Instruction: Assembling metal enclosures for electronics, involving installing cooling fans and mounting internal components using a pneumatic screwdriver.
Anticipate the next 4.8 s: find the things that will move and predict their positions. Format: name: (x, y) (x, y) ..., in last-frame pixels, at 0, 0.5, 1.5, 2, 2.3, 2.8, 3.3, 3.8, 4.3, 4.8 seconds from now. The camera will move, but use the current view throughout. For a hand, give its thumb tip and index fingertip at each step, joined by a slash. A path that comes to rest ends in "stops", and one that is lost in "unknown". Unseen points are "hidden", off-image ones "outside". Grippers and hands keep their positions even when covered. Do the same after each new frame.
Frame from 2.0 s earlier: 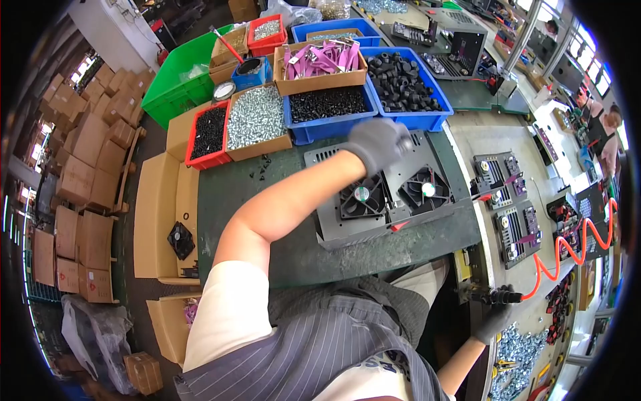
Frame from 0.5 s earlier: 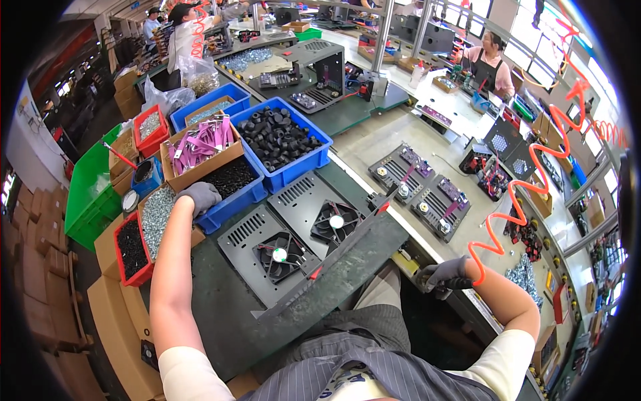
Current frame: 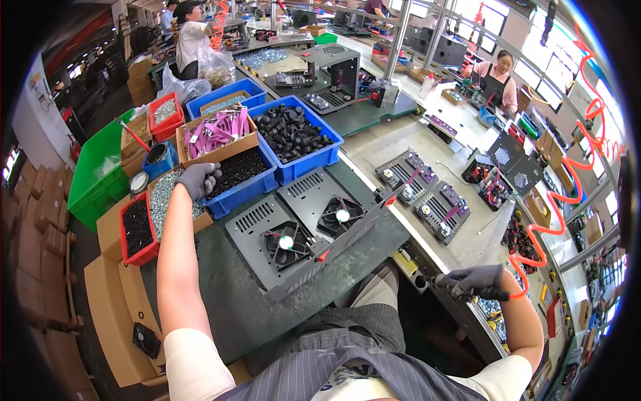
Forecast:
pneumatic screwdriver: (465, 288) (397, 294) (393, 316) (389, 315) (393, 311) (390, 308) (418, 273) (418, 262) stops
handful of black screws: (211, 180) (196, 195) (339, 279) hidden hidden hidden hidden hidden hidden hidden
left hand: (214, 166)/(220, 165) (194, 177)/(202, 174) (341, 264)/(353, 266) (338, 275)/(347, 285) (249, 294)/(256, 305) (199, 247)/(203, 239) (313, 208)/(308, 202) (331, 192)/(347, 191) (318, 215)/(332, 208) (325, 202)/(330, 201)
right hand: (457, 295)/(443, 284) (403, 317)/(395, 288) (400, 342)/(383, 311) (398, 340)/(381, 312) (405, 335)/(385, 308) (400, 332)/(386, 311) (424, 298)/(414, 275) (424, 288)/(415, 268) stops

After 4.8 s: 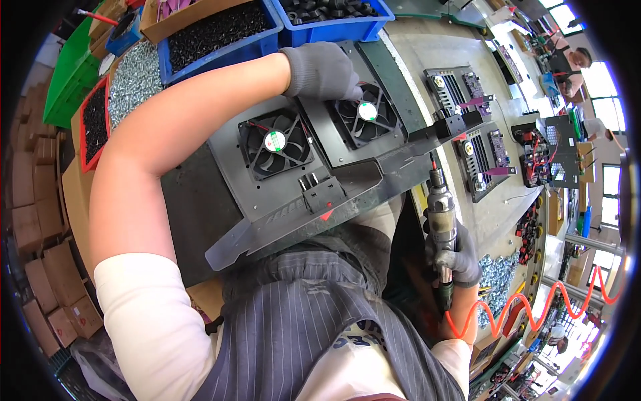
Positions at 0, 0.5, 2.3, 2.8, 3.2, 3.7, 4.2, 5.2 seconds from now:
pneumatic screwdriver: (442, 219) (447, 217) (430, 229) (400, 241) (400, 244) (425, 258) (397, 252) (394, 243)
black cooling fan: (367, 113) (366, 137) (370, 131) hidden hidden hidden hidden hidden
handful of black screws: hidden hidden (281, 88) (318, 118) (326, 129) hidden hidden hidden
left hand: (345, 88)/(352, 88) (391, 117)/(378, 116) (297, 66)/(309, 59) (344, 89)/(371, 101) (367, 101)/(384, 106) (387, 72)/(379, 74) (328, 128)/(336, 126) (292, 211)/(312, 200)
right hand: (442, 259)/(432, 217) (450, 262)/(437, 220) (437, 292)/(411, 225) (397, 303)/(383, 239) (397, 307)/(382, 239) (425, 318)/(404, 246) (394, 291)/(386, 243) (390, 278)/(382, 246)

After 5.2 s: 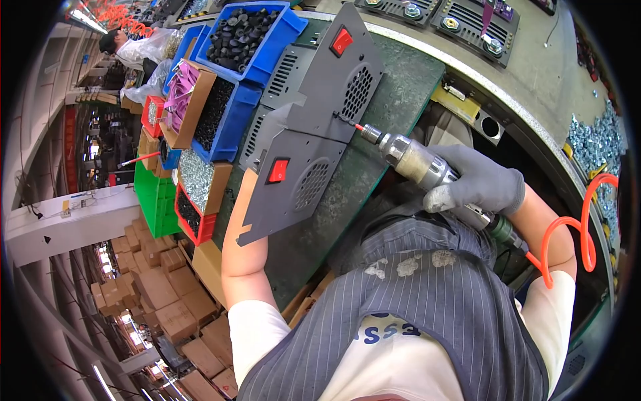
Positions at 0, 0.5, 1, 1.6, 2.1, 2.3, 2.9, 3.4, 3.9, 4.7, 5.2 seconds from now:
pneumatic screwdriver: (423, 168) (429, 170) (410, 161) (361, 154) (359, 160) (365, 160) (373, 151) (435, 178) (430, 166) (412, 154) (395, 140)
left hand: (300, 190)/(316, 174) (285, 94)/(296, 81) (265, 89)/(283, 74) (231, 78)/(275, 98) (233, 90)/(244, 143) (239, 86)/(243, 141) (288, 102)/(292, 131) (313, 99)/(320, 90) (326, 92)/(338, 87) (256, 54)/(282, 70) (251, 67)/(272, 52)
right hand: (430, 208)/(422, 179) (437, 217)/(430, 174) (427, 229)/(401, 165) (379, 219)/(362, 162) (380, 231)/(360, 164) (387, 230)/(368, 165) (382, 220)/(366, 158) (441, 217)/(429, 176) (428, 191)/(424, 168) (425, 219)/(402, 150) (412, 206)/(385, 137)

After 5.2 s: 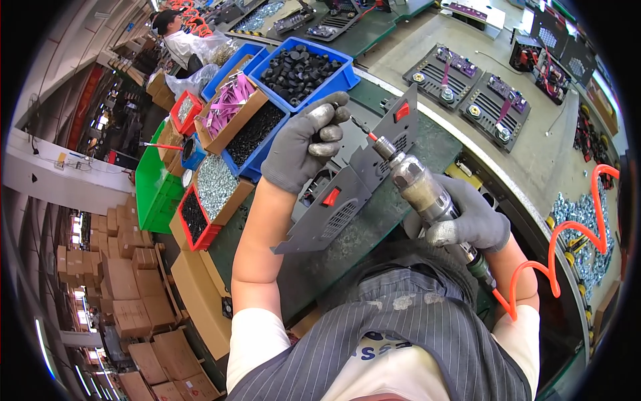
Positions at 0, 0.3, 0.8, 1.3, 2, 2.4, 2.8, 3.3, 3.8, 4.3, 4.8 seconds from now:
pneumatic screwdriver: (425, 195) (426, 193) (424, 201) (467, 199) (455, 196) (457, 219) (445, 233) (417, 272) (408, 281) (430, 248) (434, 223)
left hand: (324, 106)/(343, 100) (328, 108)/(346, 111) (357, 106)/(364, 116) (336, 90)/(353, 104) (366, 138)/(374, 139) (277, 172)/(293, 160) (305, 237)/(312, 234) (333, 247)/(341, 239) (332, 243)/(353, 243) (362, 265)/(372, 259) (308, 174)/(314, 161)
right hand: (434, 243)/(413, 193) (433, 241)/(413, 197) (429, 249)/(414, 208) (477, 246)/(453, 198) (455, 213)/(450, 193) (459, 245)/(453, 221) (442, 254)/(439, 231) (424, 302)/(413, 269) (413, 313)/(406, 281) (435, 283)/(422, 242) (441, 259)/(433, 221)

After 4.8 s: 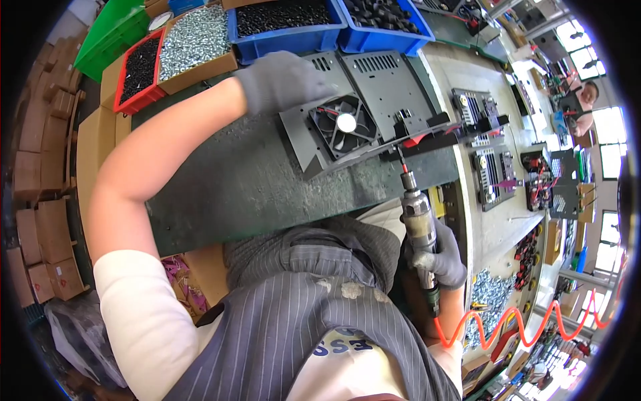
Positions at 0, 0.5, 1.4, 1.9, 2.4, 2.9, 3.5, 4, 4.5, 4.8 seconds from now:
pneumatic screwdriver: (419, 227) (426, 234) (432, 241) (416, 246) (335, 240) (329, 245) (333, 252) (333, 258) (338, 260) (339, 267)
black cooling fan: (345, 124) (351, 94) (346, 158) (348, 149) (348, 149) (348, 149) hidden hidden hidden hidden
handful of black screws: hidden hidden hidden hidden (250, 169) (247, 188) (246, 177) (266, 196) (275, 201) (279, 208)
left hand: (317, 92)/(333, 85) (336, 107)/(342, 102) (382, 141)/(369, 150) (276, 119)/(296, 114) (247, 151)/(263, 146) (249, 170)/(268, 169) (238, 161)/(253, 150) (266, 179)/(286, 158) (276, 184)/(292, 160) (278, 191)/(294, 161)
right hand: (418, 266)/(409, 221) (424, 269)/(414, 233) (424, 272)/(423, 237) (411, 279)/(405, 238) (330, 276)/(322, 231) (325, 283)/(317, 237) (334, 289)/(321, 247) (333, 295)/(320, 255) (338, 298)/(326, 257) (347, 303)/(325, 263)

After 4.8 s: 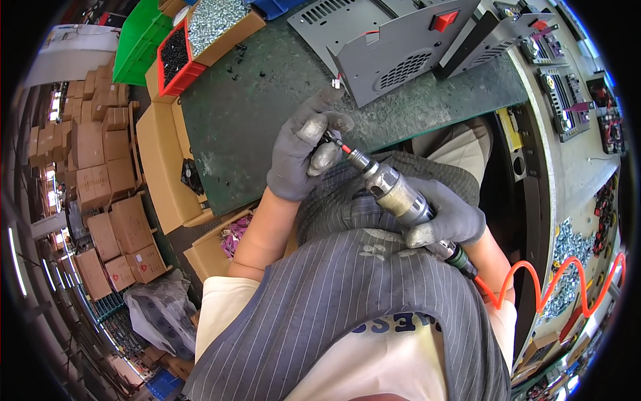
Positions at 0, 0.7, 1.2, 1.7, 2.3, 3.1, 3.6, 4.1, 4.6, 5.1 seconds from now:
pneumatic screwdriver: (401, 200) (403, 195) (439, 186) (422, 177) (420, 169) (397, 180) (402, 191) (416, 199) (438, 193) (437, 184)
handful of black screws: (325, 137) hidden hidden hidden hidden (308, 115) (329, 132) hidden hidden hidden
left hand: (318, 118)/(334, 88) (327, 111)/(351, 100) (375, 106)/(363, 94) (367, 111)/(359, 92) (361, 105)/(361, 88) (301, 94)/(322, 94) (328, 102)/(351, 107) (342, 105)/(369, 108) (343, 123)/(355, 129) (332, 67)/(349, 55)
right hand: (409, 244)/(387, 199) (405, 241)/(391, 187) (435, 220)/(426, 178) (415, 208)/(411, 169) (414, 199)/(413, 169) (392, 220)/(386, 176) (398, 234)/(392, 185) (418, 242)/(403, 194) (431, 237)/(422, 183) (432, 230)/(421, 171)

